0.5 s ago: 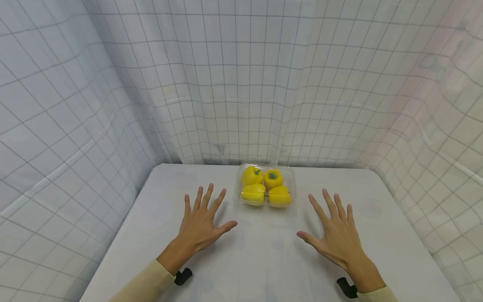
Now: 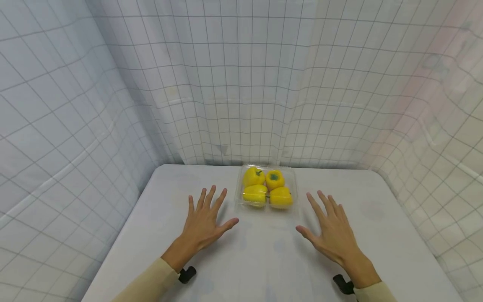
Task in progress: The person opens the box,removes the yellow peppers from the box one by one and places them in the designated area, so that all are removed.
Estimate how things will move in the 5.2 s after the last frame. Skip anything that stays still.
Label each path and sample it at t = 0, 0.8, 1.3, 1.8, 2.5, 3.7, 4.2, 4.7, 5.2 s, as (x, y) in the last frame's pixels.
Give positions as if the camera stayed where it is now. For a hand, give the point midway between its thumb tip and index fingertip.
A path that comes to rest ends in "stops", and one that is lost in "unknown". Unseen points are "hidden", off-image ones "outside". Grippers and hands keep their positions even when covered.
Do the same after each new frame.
clear plastic clamshell box: (267, 188) (267, 188) (267, 188) (266, 190) (265, 196) (264, 204) (265, 206) (267, 211) (267, 212)
yellow bell pepper: (275, 180) (275, 180) (275, 180) (274, 182) (273, 186) (272, 194) (272, 197) (276, 201) (275, 202)
yellow bell pepper: (281, 197) (281, 197) (281, 197) (280, 199) (279, 204) (280, 213) (281, 216) (283, 223) (283, 223)
left hand: (224, 204) (235, 198) (235, 198) (233, 202) (230, 209) (228, 219) (228, 222) stops
right hand: (294, 211) (284, 202) (282, 201) (282, 204) (282, 209) (283, 217) (283, 220) (285, 225) (283, 225)

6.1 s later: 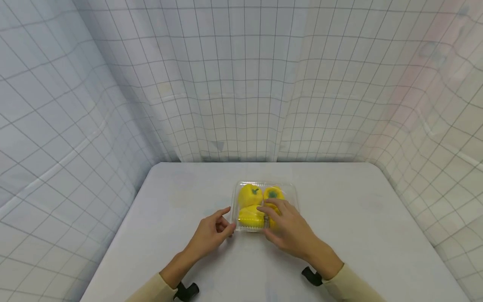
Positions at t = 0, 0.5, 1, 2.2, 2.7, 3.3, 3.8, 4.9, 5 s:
right hand: (252, 220) (239, 221) (227, 225) (224, 231) (224, 234) (225, 231) (226, 223) (232, 213) (236, 210)

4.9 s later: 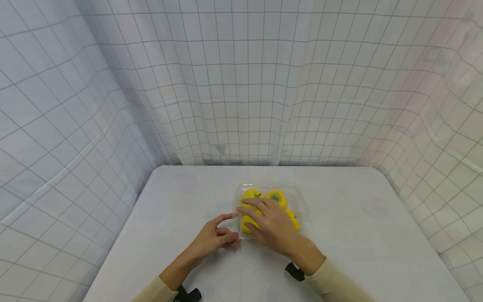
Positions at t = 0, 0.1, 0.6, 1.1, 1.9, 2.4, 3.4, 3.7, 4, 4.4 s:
left hand: (230, 223) (230, 223) (230, 223) (229, 223) (229, 225) (229, 224) (229, 223) (227, 221) (231, 218) (236, 214)
right hand: (234, 217) (238, 213) (259, 201) (277, 187) (291, 169) (288, 181) (287, 190) (285, 192) (283, 192) (277, 191)

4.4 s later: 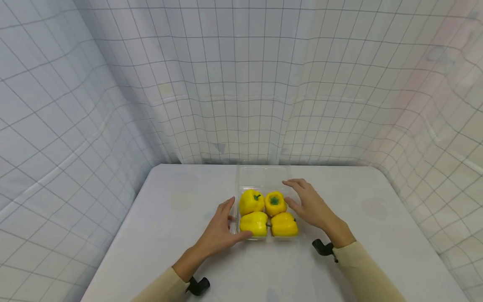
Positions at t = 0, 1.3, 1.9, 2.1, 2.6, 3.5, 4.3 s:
yellow bell pepper: (275, 203) (274, 204) (274, 204) (276, 202) (277, 201) (282, 199) (289, 195)
right hand: (276, 191) (259, 203) (260, 204) (260, 204) (263, 202) (268, 199) (274, 194)

